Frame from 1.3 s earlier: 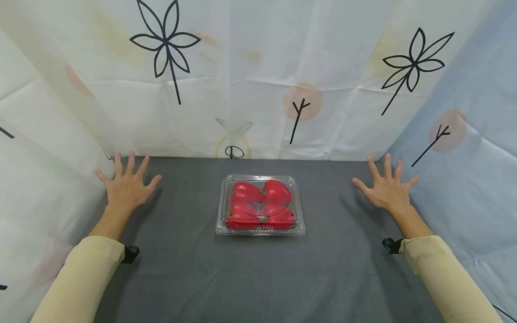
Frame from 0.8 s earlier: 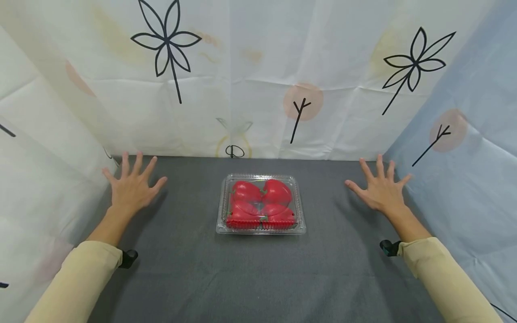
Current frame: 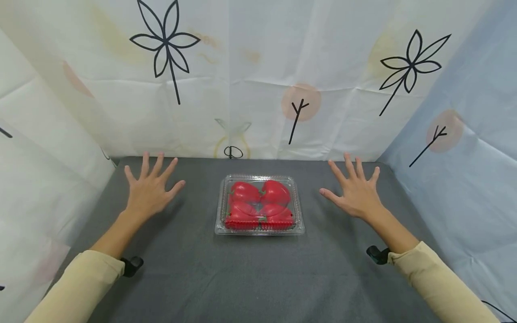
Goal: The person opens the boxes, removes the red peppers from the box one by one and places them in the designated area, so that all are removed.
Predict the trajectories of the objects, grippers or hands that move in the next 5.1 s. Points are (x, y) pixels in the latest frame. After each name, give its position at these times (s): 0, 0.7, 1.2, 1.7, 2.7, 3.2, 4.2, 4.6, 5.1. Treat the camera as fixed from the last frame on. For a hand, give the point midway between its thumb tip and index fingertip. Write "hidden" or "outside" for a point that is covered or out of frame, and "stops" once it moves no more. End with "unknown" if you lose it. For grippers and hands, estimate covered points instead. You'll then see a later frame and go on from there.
left hand: (177, 171) (197, 180) (210, 192) (214, 206) (215, 215) (216, 220) stops
right hand: (326, 176) (299, 189) (281, 205) (267, 223) (249, 239) (242, 239) (236, 235) stops

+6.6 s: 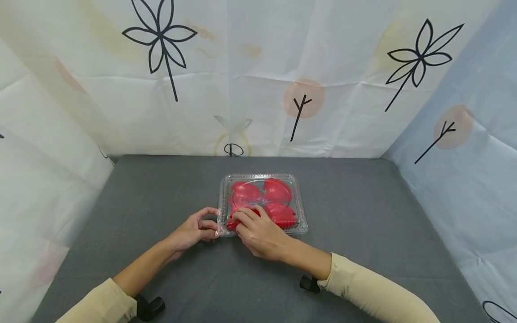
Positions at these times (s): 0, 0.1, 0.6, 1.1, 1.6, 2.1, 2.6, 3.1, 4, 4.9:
right hand: (238, 237) (237, 237) (237, 235) (235, 237) (249, 225) (275, 214) (281, 214) (285, 212) (291, 212) (294, 213)

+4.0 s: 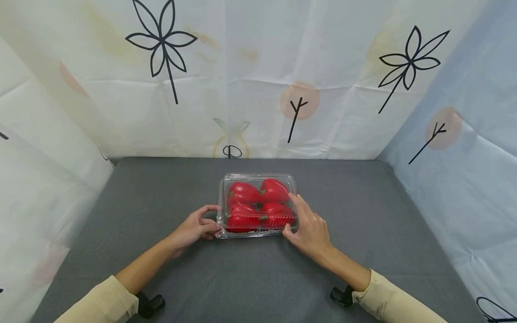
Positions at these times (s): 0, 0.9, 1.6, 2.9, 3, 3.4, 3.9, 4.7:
left hand: (218, 218) (215, 216) (215, 218) (216, 221) (216, 221) (217, 221) (217, 224) (219, 232)
right hand: (289, 211) (292, 212) (295, 212) (296, 177) (296, 174) (297, 164) (297, 157) (295, 164)

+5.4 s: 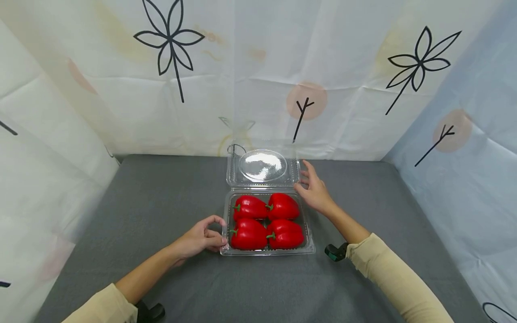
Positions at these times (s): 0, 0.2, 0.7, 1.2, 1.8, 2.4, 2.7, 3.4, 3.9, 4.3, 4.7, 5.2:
right hand: (299, 172) (298, 174) (299, 180) (294, 198) (291, 224) (286, 234) stops

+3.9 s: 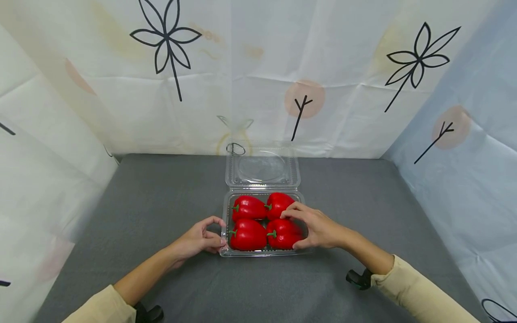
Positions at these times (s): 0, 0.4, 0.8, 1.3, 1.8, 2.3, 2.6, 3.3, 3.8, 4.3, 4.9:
red bell pepper: (284, 234) (284, 234) (284, 233) (286, 233) (287, 232) (290, 229) (298, 218) (327, 193) (350, 190) (360, 193) (363, 195)
right hand: (286, 235) (285, 235) (286, 234) (284, 233) (284, 234) (289, 227) (298, 217) (330, 191) (352, 187) (364, 189) (368, 190)

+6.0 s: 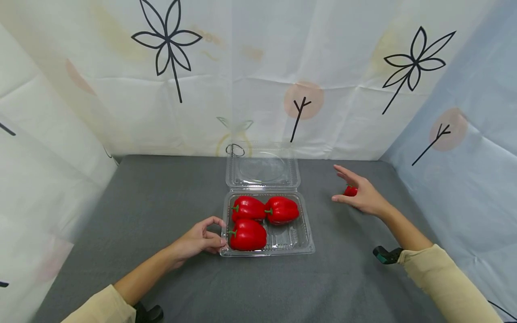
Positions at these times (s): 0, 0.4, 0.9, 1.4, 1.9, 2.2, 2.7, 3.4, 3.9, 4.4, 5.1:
red bell pepper: (282, 210) (282, 210) (282, 210) (282, 210) (280, 211) (280, 211) (281, 210) (295, 196) (312, 191) (327, 189) (331, 191)
right hand: (333, 182) (310, 192) (288, 205) (280, 207) (279, 210) (279, 210) (279, 209) (294, 198) (311, 193) (328, 190) (331, 191)

